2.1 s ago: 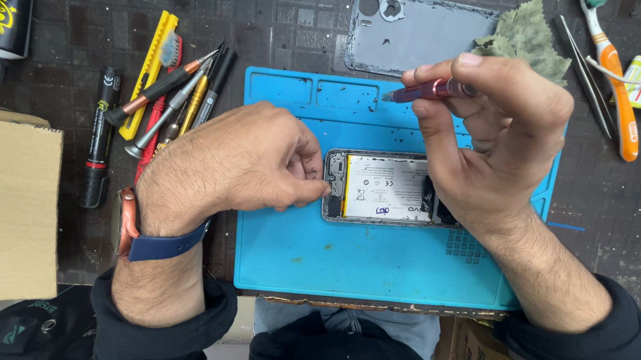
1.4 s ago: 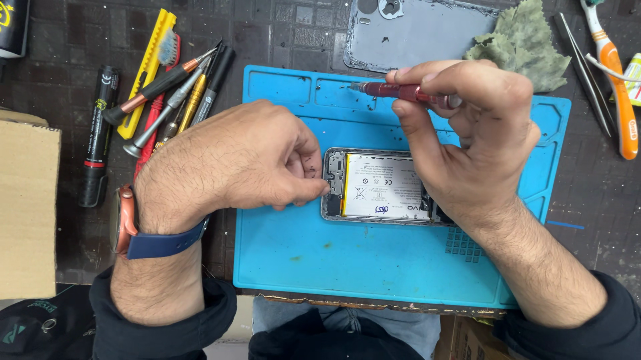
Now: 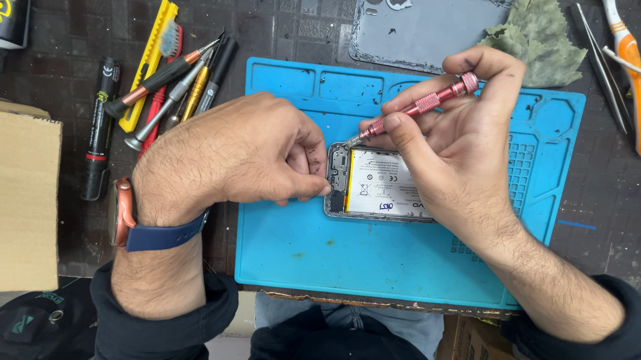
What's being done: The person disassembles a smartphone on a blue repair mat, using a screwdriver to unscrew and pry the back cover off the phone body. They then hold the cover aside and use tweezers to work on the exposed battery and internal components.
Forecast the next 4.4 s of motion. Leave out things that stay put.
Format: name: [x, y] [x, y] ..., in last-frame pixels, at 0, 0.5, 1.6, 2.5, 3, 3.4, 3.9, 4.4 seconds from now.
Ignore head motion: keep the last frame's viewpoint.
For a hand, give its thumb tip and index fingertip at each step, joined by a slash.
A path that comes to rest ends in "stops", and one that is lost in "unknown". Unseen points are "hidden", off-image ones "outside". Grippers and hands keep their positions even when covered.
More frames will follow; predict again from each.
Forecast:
red precision screwdriver: [415, 109] [414, 110] [417, 118] [417, 118] [417, 118] [416, 118] [417, 122] [374, 150]
right hand: [395, 112]/[447, 67] [396, 114]/[448, 68] [387, 125]/[448, 88] [390, 122]/[453, 92] [390, 119]/[453, 92] [390, 119]/[453, 94] [386, 125]/[450, 100] [364, 152]/[378, 123]

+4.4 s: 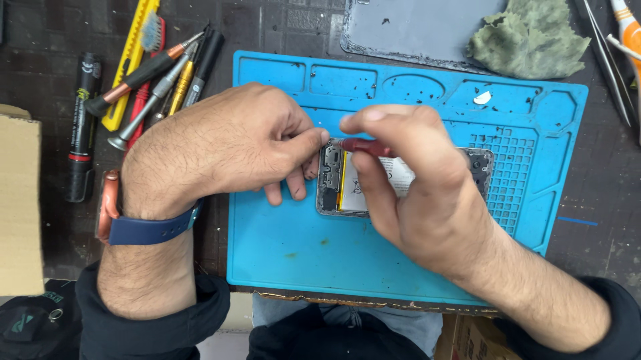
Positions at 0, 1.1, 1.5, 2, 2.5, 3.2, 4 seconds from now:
red precision screwdriver: [369, 147] [339, 147] [338, 142] [335, 146] [342, 147] [309, 156] [319, 154]
left hand: [321, 141]/[300, 176] [323, 137]/[306, 173] stops
right hand: [359, 149]/[371, 119] [314, 155]/[352, 130] [318, 157]/[358, 135] [321, 153]/[348, 142] [317, 165]/[351, 138] [317, 166]/[316, 158] [314, 166]/[324, 147]

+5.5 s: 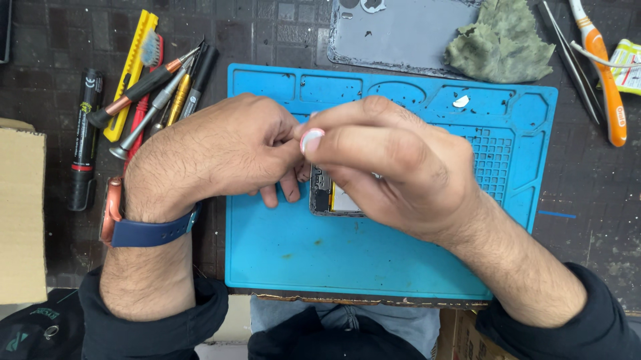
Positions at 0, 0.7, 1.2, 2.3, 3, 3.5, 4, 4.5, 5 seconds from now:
red precision screwdriver: [311, 142] [318, 125] [320, 142] [312, 145] [307, 149] [430, 45] [408, 52] [430, 93] [373, 154]
left hand: [321, 144]/[302, 178] [318, 144]/[301, 180] [316, 143]/[300, 180] [316, 146]/[298, 179] [316, 145]/[295, 180] [319, 143]/[298, 178] [318, 143]/[298, 179] [305, 194]/[288, 204] [310, 216]/[297, 211]
right hand: [308, 159]/[324, 139] [312, 153]/[338, 122] [309, 165]/[335, 130] [307, 155]/[315, 139] [313, 153]/[313, 143] [418, 78]/[482, 36] [415, 76]/[471, 29] [420, 104]/[446, 71] [356, 177]/[387, 109]

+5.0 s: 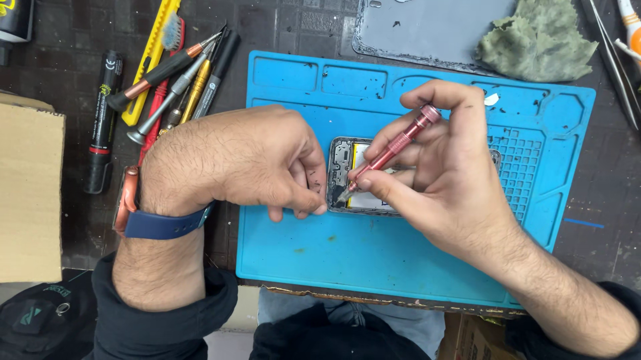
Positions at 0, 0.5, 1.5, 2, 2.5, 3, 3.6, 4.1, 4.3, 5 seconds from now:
red precision screwdriver: [391, 151] [388, 154] [336, 195] [333, 230] [327, 231] [326, 232] [331, 243] [338, 221] [343, 228] [336, 235]
left hand: [322, 210]/[308, 204] [323, 212]/[309, 206] [319, 208]/[305, 205] [314, 204]/[303, 200] [314, 205]/[303, 200] [304, 202]/[298, 202] [313, 210]/[303, 207] [316, 201]/[306, 203] stops
right hand: [372, 174]/[408, 104] [365, 176]/[404, 116] [350, 220]/[334, 184] [329, 230]/[309, 240] [317, 227]/[326, 242] [321, 254]/[323, 241] [320, 244]/[328, 260] [327, 234]/[336, 221] [333, 237]/[336, 234] [333, 248]/[334, 250]

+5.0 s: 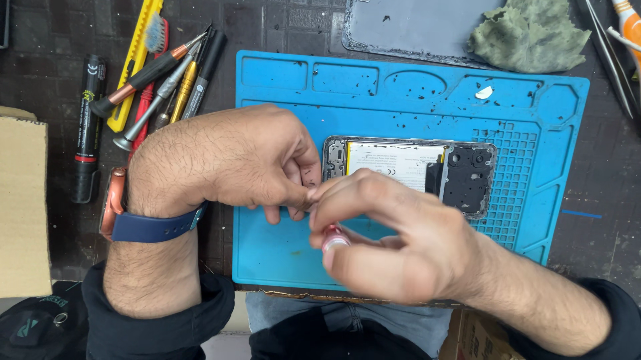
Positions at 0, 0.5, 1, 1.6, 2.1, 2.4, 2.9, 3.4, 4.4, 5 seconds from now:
red precision screwdriver: [334, 236] [315, 244] [414, 117] [386, 96] [418, 90] [457, 74] [455, 67] [455, 69] [384, 155] [383, 159]
left hand: [307, 201]/[300, 200] [305, 207]/[299, 205] [312, 206]/[302, 206] [320, 209]/[305, 207] [314, 207]/[291, 200] [351, 158]/[333, 119] [352, 115]/[355, 94] [351, 115]/[354, 96] [304, 168]/[312, 140] [308, 167]/[315, 138]
right hand: [330, 249]/[332, 251] [320, 237]/[306, 262] [388, 118]/[429, 89] [384, 95]/[419, 86] [417, 87]/[457, 73] [477, 64]/[504, 48] [477, 59]/[510, 32] [470, 55]/[516, 16] [362, 185]/[392, 104] [363, 183]/[394, 113]

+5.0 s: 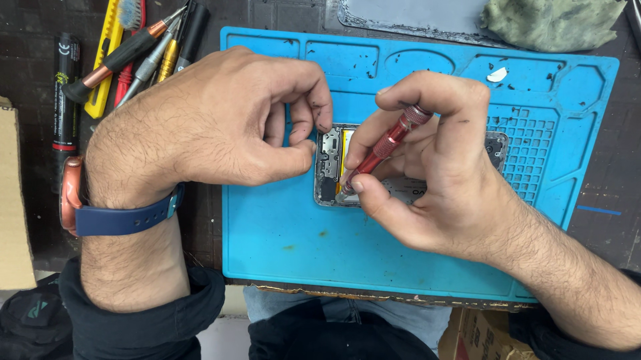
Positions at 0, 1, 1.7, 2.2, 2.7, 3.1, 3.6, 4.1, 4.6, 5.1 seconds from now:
red precision screwdriver: [384, 148] [346, 293] [335, 256] [330, 270] [350, 234] [347, 232] [351, 231] [336, 240] [349, 235] [345, 235]
right hand: [362, 174]/[395, 98] [325, 279]/[296, 296] [326, 247]/[340, 260] [328, 243]/[339, 285] [336, 248]/[345, 249] [343, 242]/[343, 240] [342, 235]/[347, 233] [345, 258]/[343, 249] [344, 247]/[347, 242] [343, 250]/[343, 246]

